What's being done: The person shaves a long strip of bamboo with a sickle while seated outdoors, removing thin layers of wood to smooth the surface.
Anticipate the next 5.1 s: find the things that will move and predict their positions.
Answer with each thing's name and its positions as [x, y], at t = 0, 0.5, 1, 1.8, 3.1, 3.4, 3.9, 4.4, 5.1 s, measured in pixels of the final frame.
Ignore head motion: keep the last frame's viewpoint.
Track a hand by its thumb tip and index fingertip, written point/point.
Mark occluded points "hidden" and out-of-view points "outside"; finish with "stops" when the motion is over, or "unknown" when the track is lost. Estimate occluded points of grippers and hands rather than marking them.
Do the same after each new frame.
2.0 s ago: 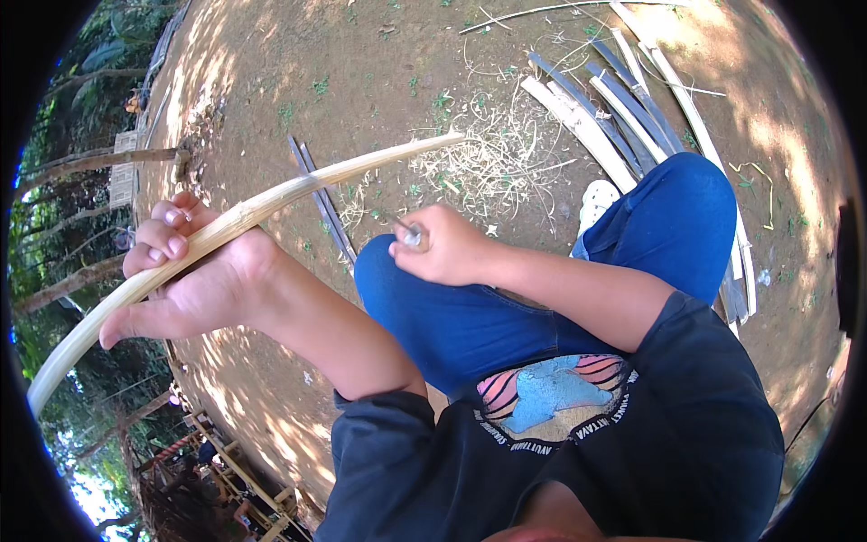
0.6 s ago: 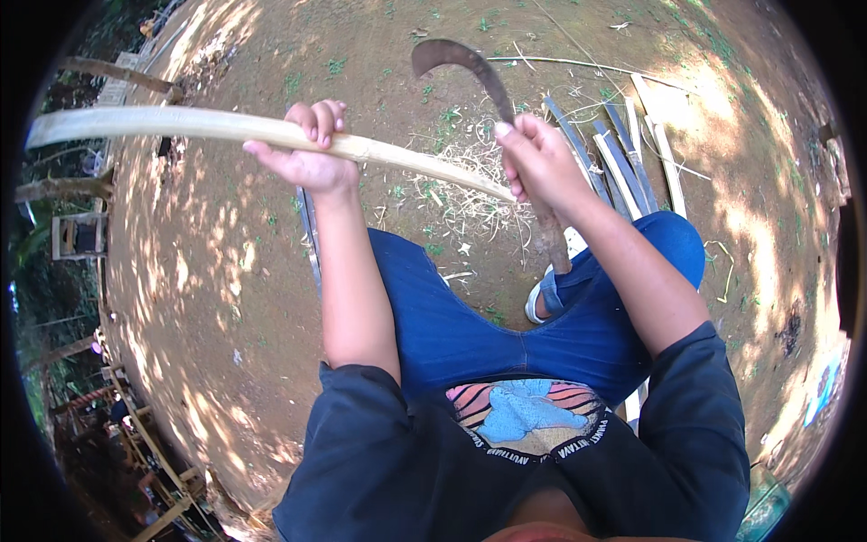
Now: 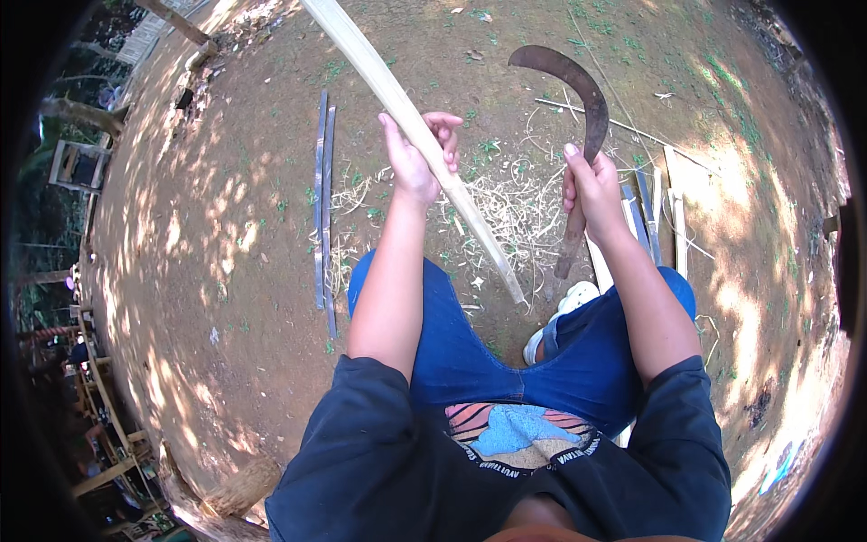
long pale bamboo strip: [404, 111] [386, 72] [374, 48] [344, 68] [411, 171] [428, 189] [426, 167] [438, 148] [419, 157]
curved sickle with wooden handle: [595, 119] [587, 123] [599, 120] [468, 87] [451, 207] [338, 228] [419, 194] [490, 197] [411, 196]
left hand: [377, 116]/[453, 125] [385, 117]/[439, 137] [391, 130]/[444, 151] [380, 182]/[401, 136] unknown
right hand: [568, 148]/[575, 172] [561, 152]/[564, 175] [567, 144]/[574, 173] [403, 168]/[453, 171] [433, 261]/[459, 266] [403, 307]/[438, 306] [435, 264]/[460, 267] [469, 247]/[483, 253] [432, 263]/[459, 263]

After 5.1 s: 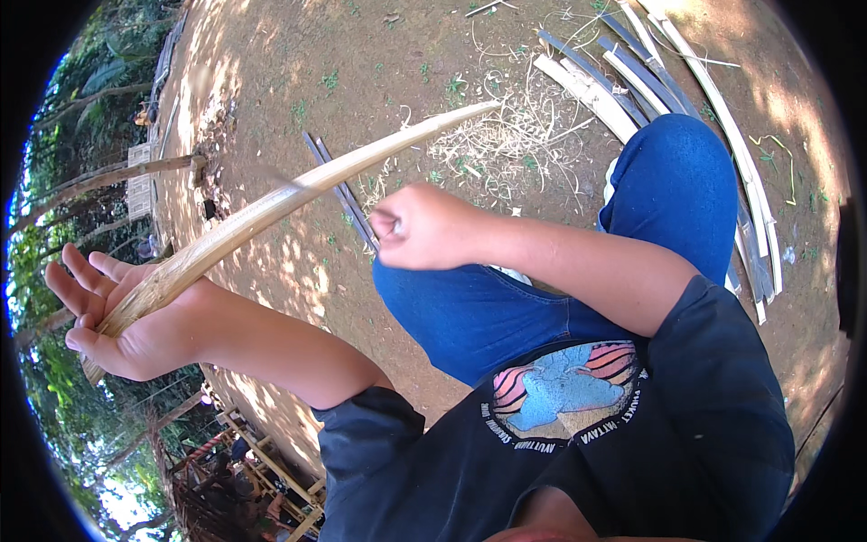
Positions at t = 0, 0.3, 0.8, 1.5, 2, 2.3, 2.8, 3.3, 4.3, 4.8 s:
long pale bamboo strip: [284, 201] [286, 205] [252, 238] [258, 236] [259, 220] [261, 211] [261, 206] [261, 203] [273, 210] [212, 229]
curved sickle with wooden handle: [339, 207] [449, 138] [240, 322] [330, 221] [253, 318] [293, 258] [329, 209] [395, 157] [492, 129] [500, 115]
left hand: [77, 348]/[80, 306] [99, 416]/[99, 336] [112, 439]/[111, 348] [111, 461]/[98, 354] [101, 436]/[94, 334] [101, 426]/[95, 328] [98, 430]/[89, 325] [96, 415]/[90, 320] [111, 413]/[119, 332] [93, 345]/[117, 312]
right hand: [396, 245]/[416, 232] [466, 177]/[479, 176] [336, 337]/[354, 328] [383, 265]/[407, 253] [355, 329]/[378, 318] [374, 304]/[401, 289] [385, 254]/[410, 249] [429, 202]/[447, 192] [486, 163]/[496, 156] [509, 148]/[518, 132]

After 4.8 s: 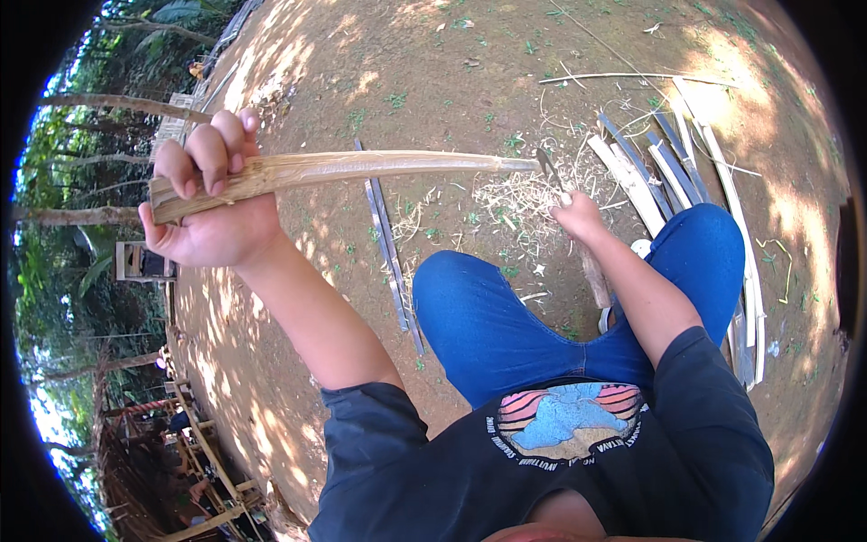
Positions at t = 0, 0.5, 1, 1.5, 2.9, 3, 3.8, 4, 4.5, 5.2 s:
long pale bamboo strip: [339, 165] [311, 180] [335, 174] [340, 178] [373, 152] [373, 159] [374, 140] [370, 130] [372, 123] [372, 118]
curved sickle with wooden handle: [554, 179] [436, 161] [379, 185] [430, 190] [460, 187] [502, 183] [500, 181] [437, 162] [503, 164] [502, 160]
left hand: [137, 213]/[187, 195] [143, 220]/[191, 190] [144, 229]/[172, 167] [144, 227]/[173, 177] [134, 192]/[168, 155] [130, 195]/[166, 155] [124, 165]/[165, 129] [128, 136]/[168, 108] [135, 107]/[169, 86] [125, 100]/[167, 68]
right hand: [555, 209]/[564, 198] [461, 234]/[479, 232] [406, 246]/[428, 245] [459, 236]/[468, 236] [480, 223]/[484, 221] [525, 214]/[529, 213] [512, 212]/[516, 213] [464, 204]/[468, 204] [509, 200]/[515, 203] [510, 196]/[517, 198]

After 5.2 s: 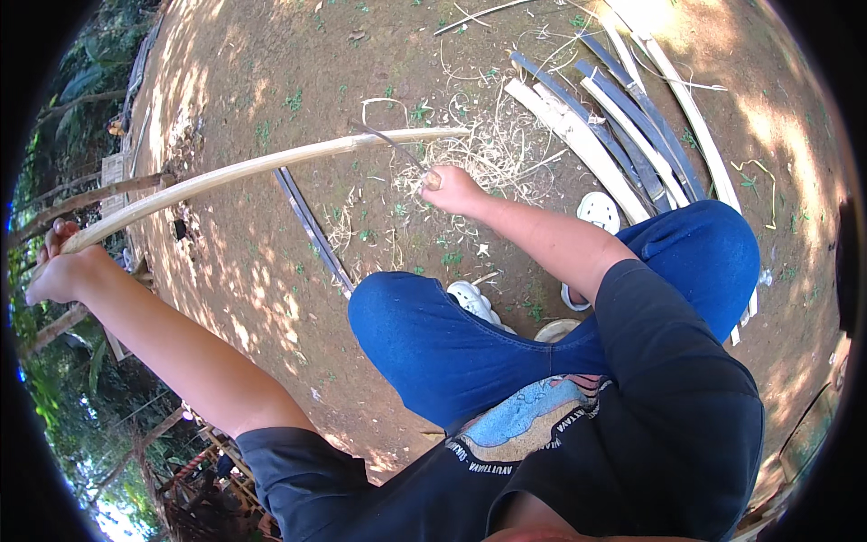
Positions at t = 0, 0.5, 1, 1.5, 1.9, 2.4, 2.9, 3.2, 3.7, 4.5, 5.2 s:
long pale bamboo strip: [244, 168] [255, 152] [259, 156] [264, 138] [262, 148] [261, 139] [254, 152] [253, 153] [237, 155] [227, 170] [249, 170]
curved sickle with wooden handle: [402, 152] [427, 156] [437, 159] [457, 150] [363, 158] [385, 149] [377, 147] [206, 220] [316, 178] [338, 175] [349, 198]
left hand: [36, 304]/[46, 252] [39, 270]/[54, 223] [37, 270]/[52, 223] [39, 227]/[51, 199] [41, 235]/[54, 206] [34, 243]/[47, 209] [25, 276]/[37, 233] [25, 292]/[36, 246] unknown
right hand: [422, 191]/[432, 190] [443, 189]/[451, 188] [460, 181]/[463, 180] [477, 184]/[479, 181] [397, 200]/[404, 199] [410, 178]/[416, 176] [403, 182]/[408, 178] [293, 254]/[298, 248] [344, 227]/[351, 225] [377, 218]/[382, 211] [372, 228]/[376, 221]

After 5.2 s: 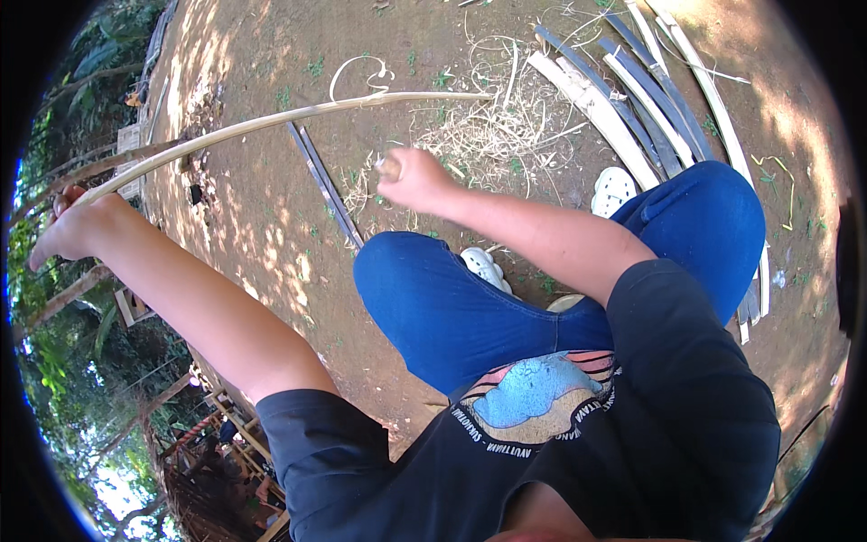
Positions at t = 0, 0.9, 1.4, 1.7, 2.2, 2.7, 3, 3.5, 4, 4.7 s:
long pale bamboo strip: [264, 122] [263, 120] [263, 125] [267, 128] [265, 135] [280, 130] [280, 127] [283, 121] [285, 131] [279, 127]
curved sickle with wooden handle: [363, 150] [359, 139] [394, 120] [351, 167] [328, 152] [294, 161] [473, 117] [399, 112] stops
left hand: [39, 278]/[56, 222] [44, 243]/[50, 220] [45, 260]/[53, 231] [47, 268]/[56, 235] [44, 286]/[56, 246] [48, 286]/[61, 241] [46, 283]/[58, 238] [44, 259]/[58, 216] [52, 266]/[65, 226] [45, 263]/[56, 221]
right hand: [385, 181]/[390, 175] [381, 176]/[382, 174] [422, 161]/[419, 153] [366, 193]/[365, 182] [369, 188]/[364, 176] [358, 195]/[358, 187] [492, 136]/[489, 131] [426, 150]/[427, 147] [426, 145]/[426, 139] [420, 154]/[426, 150]

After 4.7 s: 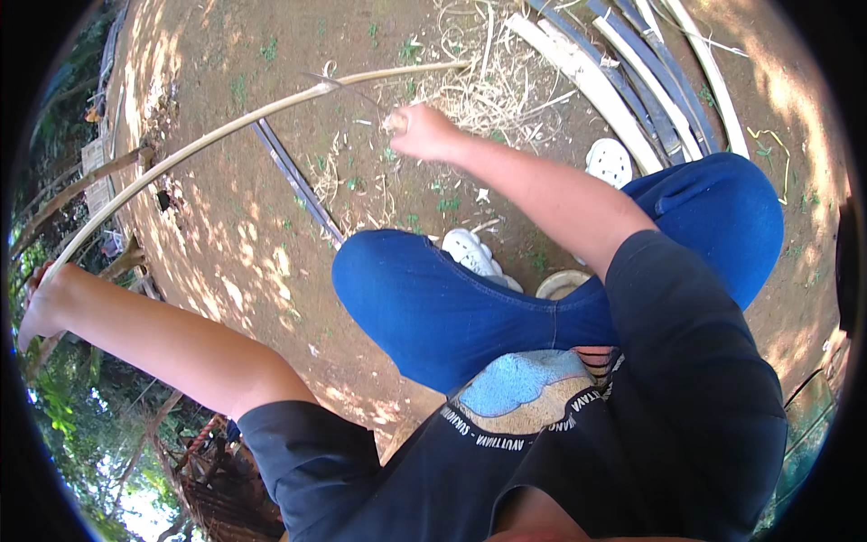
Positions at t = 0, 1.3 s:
curved sickle with wooden handle: [366, 98] [384, 85]

